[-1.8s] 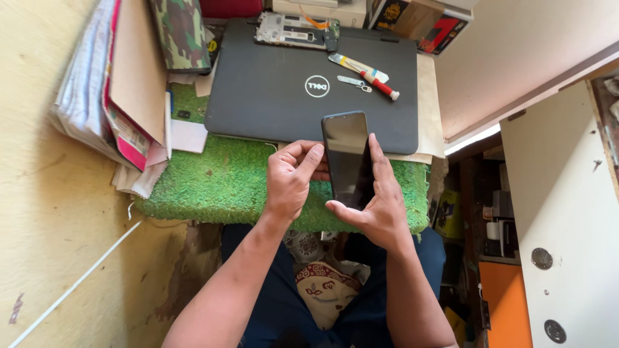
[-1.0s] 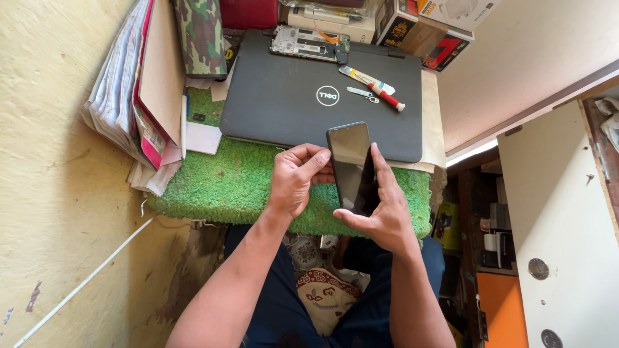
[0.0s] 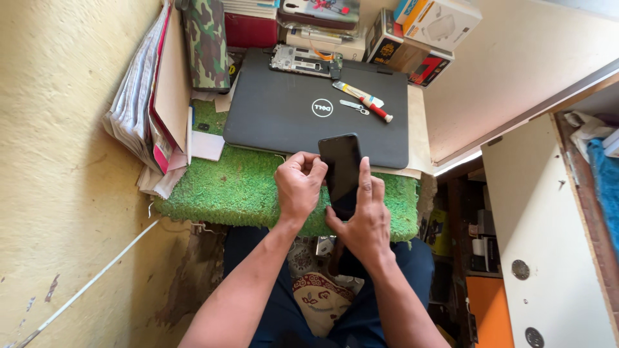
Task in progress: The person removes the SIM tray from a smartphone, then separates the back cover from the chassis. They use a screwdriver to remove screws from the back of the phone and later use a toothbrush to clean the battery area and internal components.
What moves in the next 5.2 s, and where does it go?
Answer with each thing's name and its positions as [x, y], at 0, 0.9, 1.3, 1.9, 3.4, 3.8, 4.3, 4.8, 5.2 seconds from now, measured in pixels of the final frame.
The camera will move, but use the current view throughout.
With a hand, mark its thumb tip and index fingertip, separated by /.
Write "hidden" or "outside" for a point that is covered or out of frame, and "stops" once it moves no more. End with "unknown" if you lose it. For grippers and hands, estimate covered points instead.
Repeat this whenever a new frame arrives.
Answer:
black smartphone: [343, 175] [355, 169] [358, 170] [364, 169] [346, 179] [355, 180] [353, 185] stops
small black SIM tray: hidden [332, 161] [332, 160] [341, 157] [312, 135] stops
left hand: [322, 157]/[324, 160] [324, 155]/[328, 161] [325, 155]/[328, 161] [340, 159]/[337, 147] [355, 183]/[322, 142] [344, 181]/[329, 145] [325, 162]/[331, 147] [325, 164]/[330, 151] [328, 167]/[332, 154]
right hand: [332, 209]/[371, 157] [346, 205]/[380, 150] [346, 204]/[382, 151] [353, 202]/[384, 151] [350, 223]/[363, 170] [341, 221]/[378, 156] [352, 224]/[358, 168] [346, 230]/[364, 165] [349, 230]/[368, 163]

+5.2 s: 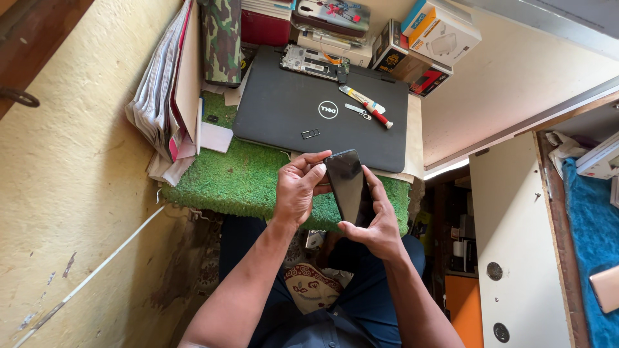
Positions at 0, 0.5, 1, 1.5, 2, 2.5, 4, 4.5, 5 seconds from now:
black smartphone: [349, 188] [350, 182] [366, 169] [364, 164] [359, 188] [353, 180] [328, 174] [322, 171] [338, 182]
left hand: [323, 167]/[328, 154] [330, 168]/[330, 146] [355, 200]/[356, 155] [351, 196]/[359, 163] [348, 201]/[348, 167] [357, 200]/[348, 150] [335, 169]/[292, 145] [340, 172]/[291, 136] [339, 184]/[314, 133]
right hand: [339, 227]/[360, 166] [339, 221]/[361, 161] [374, 173]/[378, 148] [373, 167]/[376, 141] [388, 148]/[386, 132] [381, 167]/[383, 139] [365, 201]/[365, 174] [360, 197]/[353, 186] [354, 185]/[350, 145]

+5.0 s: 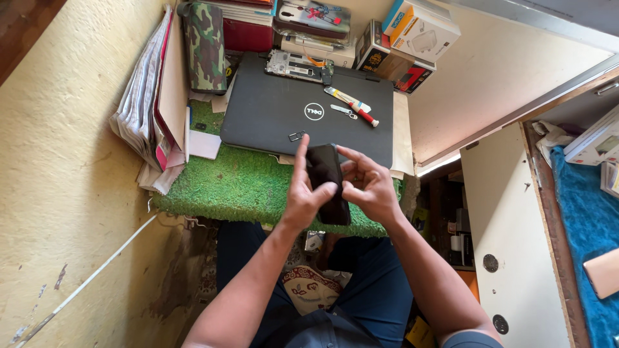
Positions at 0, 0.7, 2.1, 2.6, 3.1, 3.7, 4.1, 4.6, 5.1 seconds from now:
black smartphone: [328, 184] [333, 190] [315, 170] [317, 168] [318, 176] [318, 187] stops
dark phone back cover: hidden hidden hidden [320, 165] [321, 163] [326, 162] [334, 155] [366, 137] [306, 101]
left hand: [329, 185]/[302, 136] [352, 198]/[315, 138] [330, 177]/[272, 138] [324, 176]/[277, 134] [327, 182]/[287, 134] [323, 192]/[298, 136] [307, 163]/[305, 139] [303, 163]/[307, 143] [313, 169]/[319, 153]
right hand: [343, 185]/[338, 146] [346, 151]/[339, 150] [350, 201]/[342, 176] [352, 201]/[346, 169] [357, 191]/[350, 176] [356, 190]/[348, 178] [367, 179]/[365, 167] [389, 155]/[401, 130] [334, 99]/[341, 78]

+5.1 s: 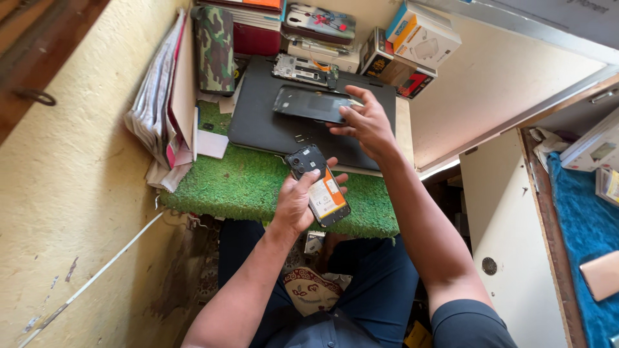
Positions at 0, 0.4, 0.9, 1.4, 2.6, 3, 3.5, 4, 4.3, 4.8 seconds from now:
black smartphone: [318, 185] [324, 190] [326, 194] [330, 195] [330, 190] [331, 192] [328, 193] [332, 194] [327, 191] [327, 191]
dark phone back cover: [311, 104] [296, 104] stops
left hand: [317, 171]/[322, 156] [317, 172]/[331, 162] [303, 162]/[335, 159] [322, 172]/[335, 162] [319, 172]/[332, 168] [317, 166]/[328, 148] [313, 165]/[330, 145] [322, 168]/[336, 153] [312, 167]/[330, 153] [310, 166]/[328, 151]
right hand: [338, 103]/[345, 83] [331, 123]/[331, 91] [333, 180]/[323, 150] [337, 180]/[329, 150] [343, 163]/[339, 161] [345, 151]/[341, 156] [337, 157]/[335, 159] [347, 155]/[341, 158] [348, 162]/[339, 158] [344, 173]/[338, 161]

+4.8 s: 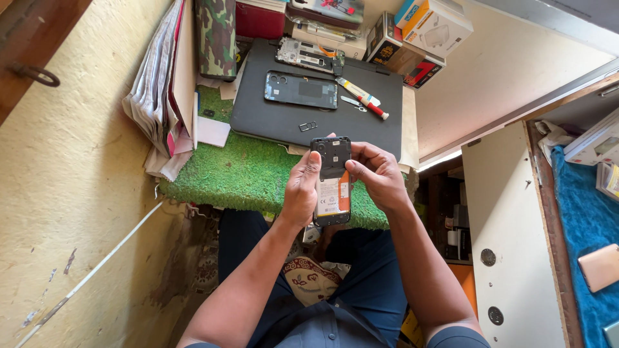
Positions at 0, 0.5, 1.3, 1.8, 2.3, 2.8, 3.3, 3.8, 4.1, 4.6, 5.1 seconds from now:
black smartphone: [332, 181] [317, 167] [315, 179] [320, 180] [317, 180] stops
red-handled screwdriver: [373, 107] [373, 107] [373, 107] [374, 109] [386, 150] [379, 171] [373, 171] [366, 175] [362, 175] stops
left hand: [315, 155]/[333, 140] [295, 152]/[312, 141] [295, 165]/[291, 154] [297, 168]/[295, 157] [325, 185]/[328, 175] [338, 185]/[339, 174] [338, 185]/[340, 174] [338, 185]/[340, 173] [341, 186]/[346, 176] [347, 186]/[351, 174] [339, 178]/[349, 169]
right hand: [349, 163]/[343, 151] [322, 209]/[346, 156] [338, 206]/[345, 162] [369, 114]/[379, 106] [391, 156]/[393, 149] [370, 178]/[388, 157] [363, 179]/[378, 159] [363, 182]/[369, 165] [347, 182]/[363, 167] [344, 184]/[361, 165] [347, 183]/[357, 164]

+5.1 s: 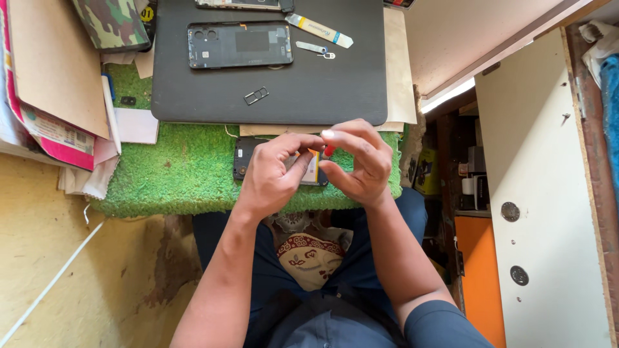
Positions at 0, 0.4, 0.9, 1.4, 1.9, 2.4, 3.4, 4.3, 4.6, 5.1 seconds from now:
red-handled screwdriver: [329, 150] [330, 154] [337, 153] [330, 150] [328, 152] [333, 154] [382, 128] [380, 128] [357, 131] [346, 134]
left hand: [311, 154]/[322, 140] [318, 162]/[321, 143] [323, 166]/[325, 155] [319, 160]/[326, 145] [319, 161]/[325, 147] [317, 169]/[313, 164] [317, 156]/[313, 154] [316, 159]/[315, 154] [314, 161]/[312, 152] [313, 155]/[312, 147]
right hand: [319, 161]/[327, 135] [335, 150]/[329, 141] [335, 155]/[336, 135] [336, 155]/[331, 132] [331, 168]/[331, 141] [329, 162]/[338, 139] [377, 130]/[393, 106] [373, 130]/[386, 105] [352, 136]/[359, 107] [339, 140]/[346, 111]

